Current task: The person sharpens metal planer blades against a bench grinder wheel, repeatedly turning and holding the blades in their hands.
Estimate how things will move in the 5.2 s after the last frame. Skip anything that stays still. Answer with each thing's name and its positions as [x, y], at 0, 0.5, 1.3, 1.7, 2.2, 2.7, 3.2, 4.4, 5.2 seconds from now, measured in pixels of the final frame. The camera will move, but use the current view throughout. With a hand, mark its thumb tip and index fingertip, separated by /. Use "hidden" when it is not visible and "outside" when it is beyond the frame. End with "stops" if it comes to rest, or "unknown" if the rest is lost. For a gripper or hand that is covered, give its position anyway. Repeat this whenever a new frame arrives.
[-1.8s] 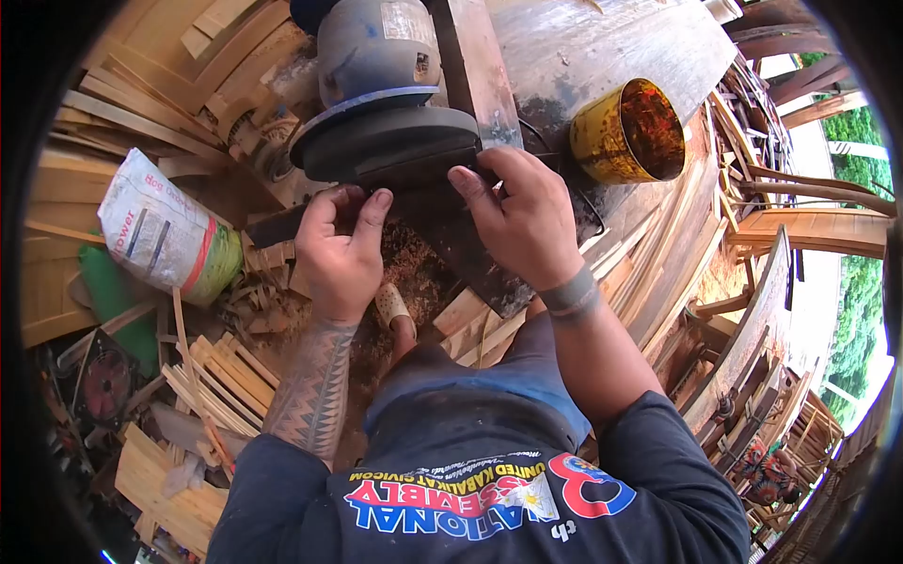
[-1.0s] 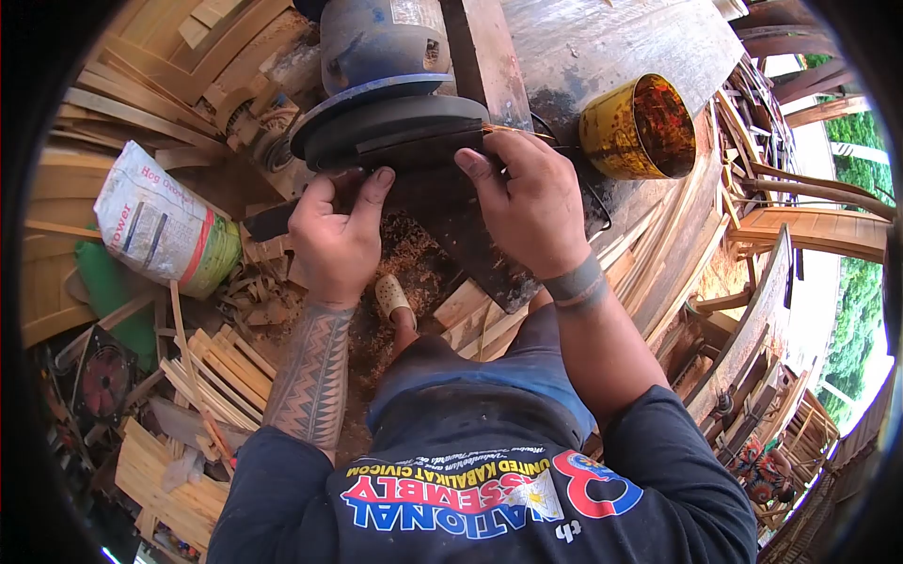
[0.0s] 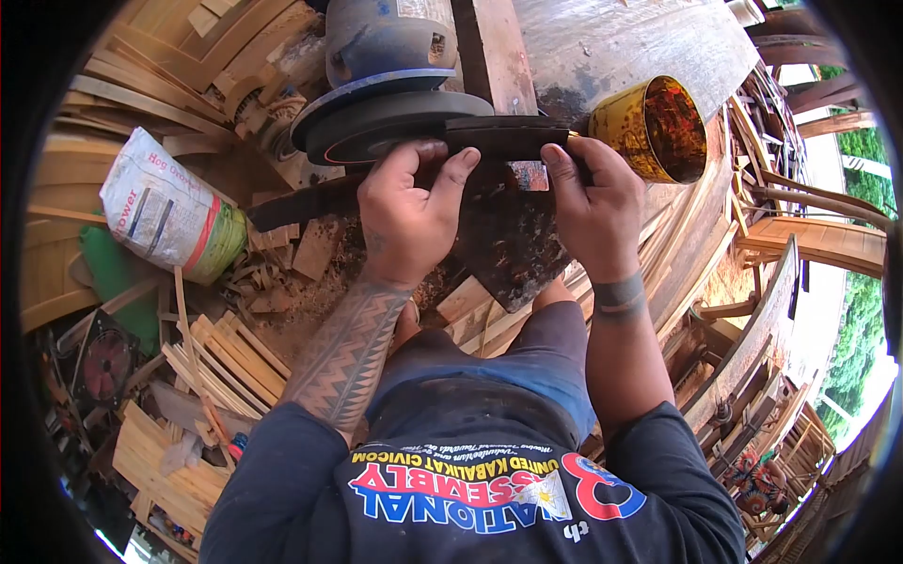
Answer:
metal holder with planer blades: [506, 138] [512, 135] [459, 140] [433, 142] [407, 149] [440, 138] [494, 132] [427, 142] [400, 148]
left hand: [471, 154]/[446, 154] [480, 152]/[455, 154] [423, 159]/[397, 160] [398, 165]/[373, 167] [373, 170]/[348, 173] [403, 161]/[375, 164] [460, 153]/[429, 153] [391, 163]/[363, 166] [366, 168]/[339, 172]
right hand: [550, 149]/[563, 147] [554, 147]/[570, 128] [504, 148]/[520, 137] [478, 151]/[495, 136] [453, 154]/[470, 142] [487, 149]/[503, 135] [539, 142]/[550, 130] [474, 148]/[489, 136] [445, 153]/[464, 145]

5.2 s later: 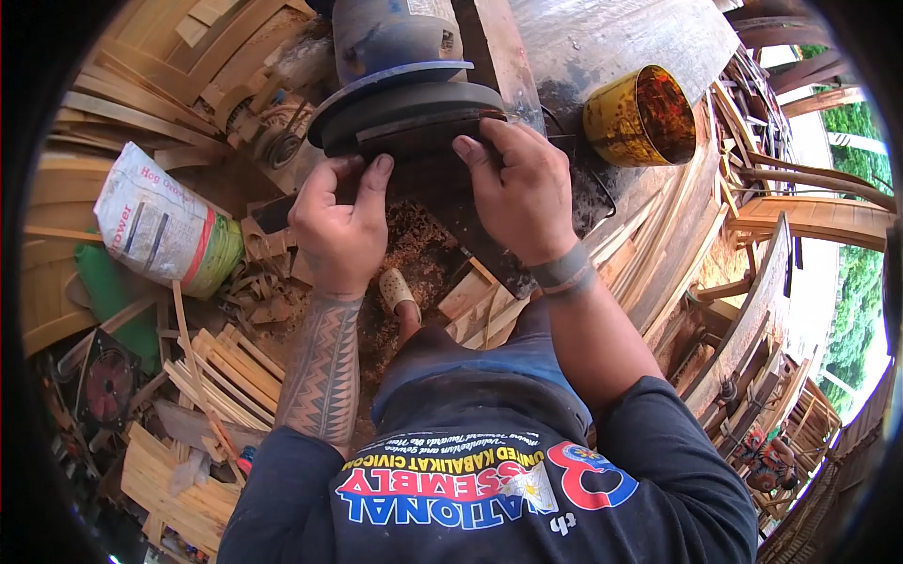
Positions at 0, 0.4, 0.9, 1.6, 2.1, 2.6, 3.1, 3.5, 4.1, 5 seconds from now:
metal holder with planer blades: [419, 137] [436, 132] [489, 122] [530, 123] [515, 121] [469, 125] [429, 134] [441, 129] [508, 122] [638, 278]
left hand: [387, 157]/[357, 163] [405, 152]/[373, 159] [457, 143]/[427, 145] [501, 138]/[472, 135] [486, 138]/[455, 138] [436, 147]/[408, 149] [395, 154]/[366, 159] [407, 152]/[379, 157] [475, 141]/[445, 139] [593, 321]/[587, 290]
right hand: [464, 140]/[480, 133] [482, 135]/[495, 127] [533, 131]/[543, 129] [571, 132]/[578, 123] [558, 128]/[565, 120] [513, 133]/[526, 123] [474, 137]/[485, 123] [487, 134]/[499, 124] [552, 129]/[562, 117] [645, 291]/[688, 258]

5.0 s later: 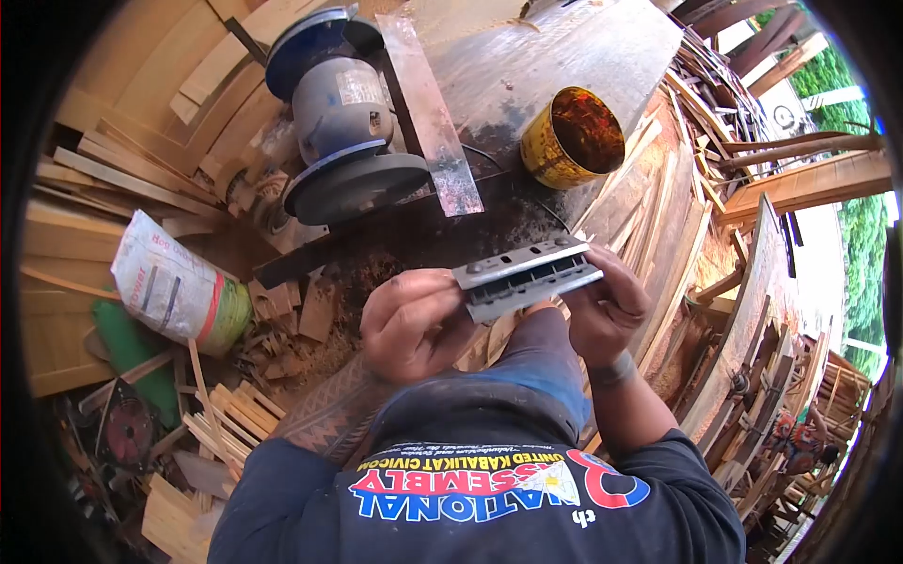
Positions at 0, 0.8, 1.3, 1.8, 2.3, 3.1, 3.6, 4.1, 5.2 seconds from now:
metal holder with planer blades: [528, 278] [524, 384] [506, 381] [507, 396] [501, 396] [505, 351] [442, 193] [434, 176] [369, 199]
left hand: [488, 318]/[460, 290] [463, 402]/[443, 415] [465, 417]/[434, 421] [470, 443]/[449, 446] [472, 446]/[452, 453] [451, 383]/[427, 375] [412, 209]/[402, 208] [410, 194]/[398, 200] [348, 219]/[337, 226]
right hand: [553, 291]/[585, 252] [565, 369]/[595, 347] [545, 369]/[571, 338] [543, 371]/[562, 334] [538, 372]/[548, 329] [545, 340]/[565, 313] [474, 201]/[491, 188] [465, 174]/[479, 165] [399, 196]/[412, 182]

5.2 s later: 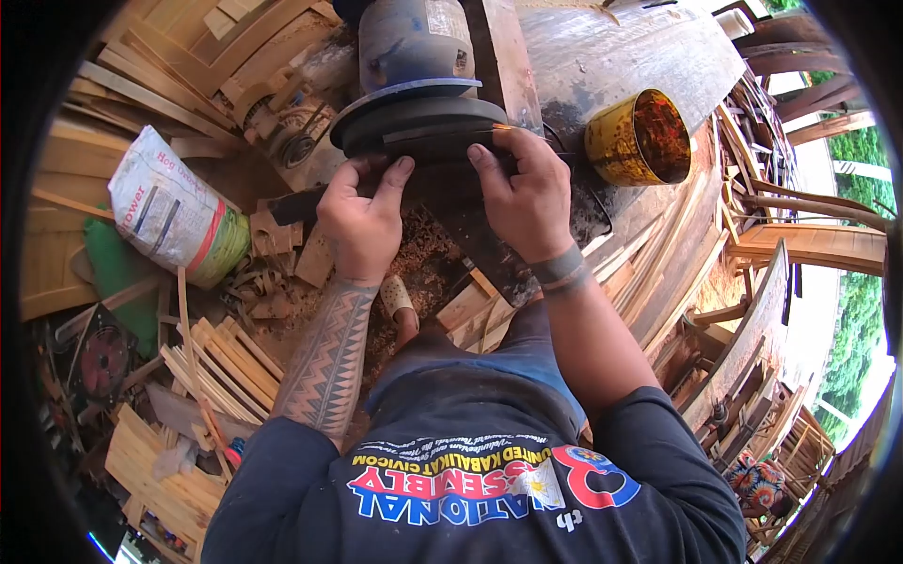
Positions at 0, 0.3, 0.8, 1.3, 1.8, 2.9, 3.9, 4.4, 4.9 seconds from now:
metal holder with planer blades: [439, 144] [456, 140] [506, 136] [500, 136] [460, 141] [443, 142] [511, 136] [447, 144] [450, 209]
left hand: [407, 161]/[388, 167] [422, 158]/[401, 161] [475, 149]/[450, 153] [470, 151]/[445, 155] [430, 157]/[406, 160] [413, 157]/[388, 162] [482, 149]/[457, 149] [417, 158]/[393, 160] [414, 232]/[384, 218]
right hand: [479, 150]/[495, 137] [495, 147]/[511, 139] [545, 144]/[557, 138] [538, 144]/[552, 139] [497, 150]/[515, 142] [484, 149]/[501, 140] [547, 144]/[561, 139] [484, 151]/[502, 139] [493, 224]/[507, 208]

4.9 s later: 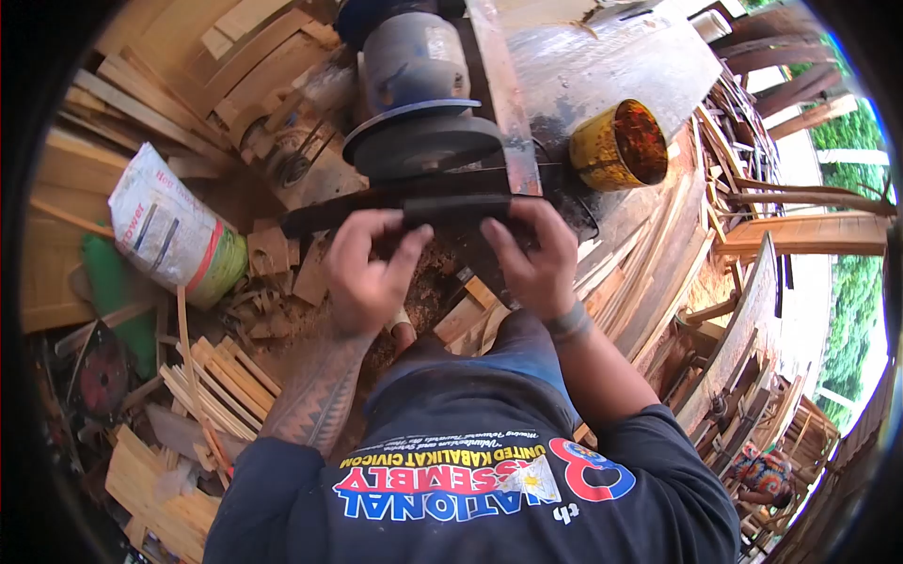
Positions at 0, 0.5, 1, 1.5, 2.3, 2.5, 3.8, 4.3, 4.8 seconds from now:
metal holder with planer blades: [456, 213] [566, 363] [599, 400] [592, 407] [586, 436] [583, 426] [538, 383] stops
left hand: [425, 234]/[398, 221] [515, 409]/[527, 420] [521, 429]/[532, 446] [531, 452]/[551, 470] [528, 474]/[533, 483] [533, 456]/[521, 432] [534, 420]/[498, 376] [539, 424]/[536, 362] [531, 426]/[534, 370]
right hand: [493, 225]/[505, 211] [602, 346]/[619, 309] [646, 388]/[663, 356] [634, 376]/[649, 345] [632, 397]/[640, 373] [632, 388]/[640, 366] [516, 459]/[570, 306] [505, 447]/[556, 303] [507, 448]/[555, 309]

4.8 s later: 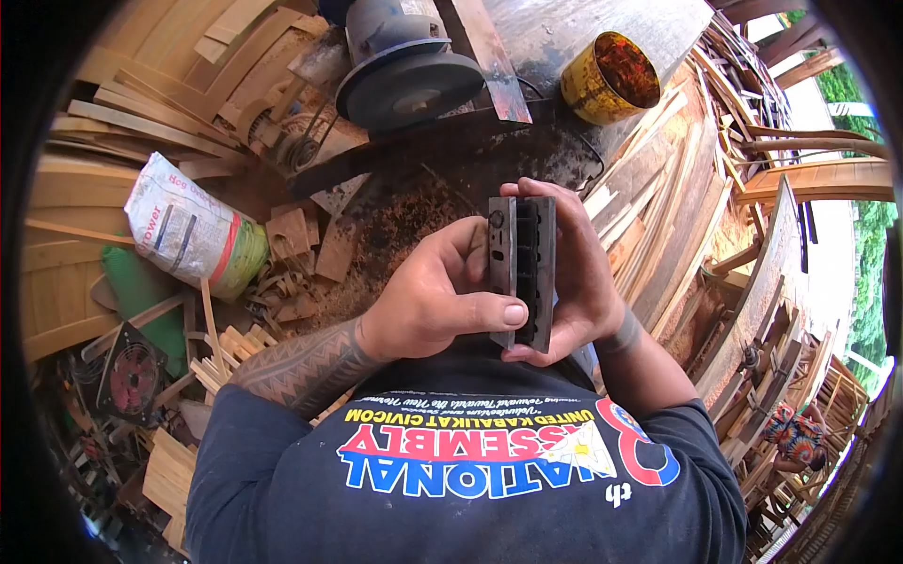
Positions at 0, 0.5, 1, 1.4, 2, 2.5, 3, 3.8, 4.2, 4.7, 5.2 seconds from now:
metal holder with planer blades: [522, 271] [519, 273] [524, 279] [553, 268] [560, 288] [553, 288] [549, 293] [541, 260] [526, 256] [527, 260] [532, 286]
left hand: [522, 310]/[523, 257] [474, 286]/[505, 270] [477, 295]/[496, 278] [503, 333]/[543, 323] [515, 339]/[567, 331] [519, 338]/[557, 328] [503, 321]/[535, 291] [512, 326]/[553, 318] [523, 336]/[570, 323] [520, 340]/[564, 323] [522, 343]/[577, 320]
right hand: [507, 352]/[528, 180] [509, 347]/[511, 193] [520, 354]/[507, 199] [563, 360]/[526, 180] [580, 406]/[525, 198] [568, 400]/[519, 202] [573, 406]/[517, 206] [564, 377]/[514, 170] [507, 368]/[503, 176] [522, 379]/[504, 185] [524, 385]/[515, 189]

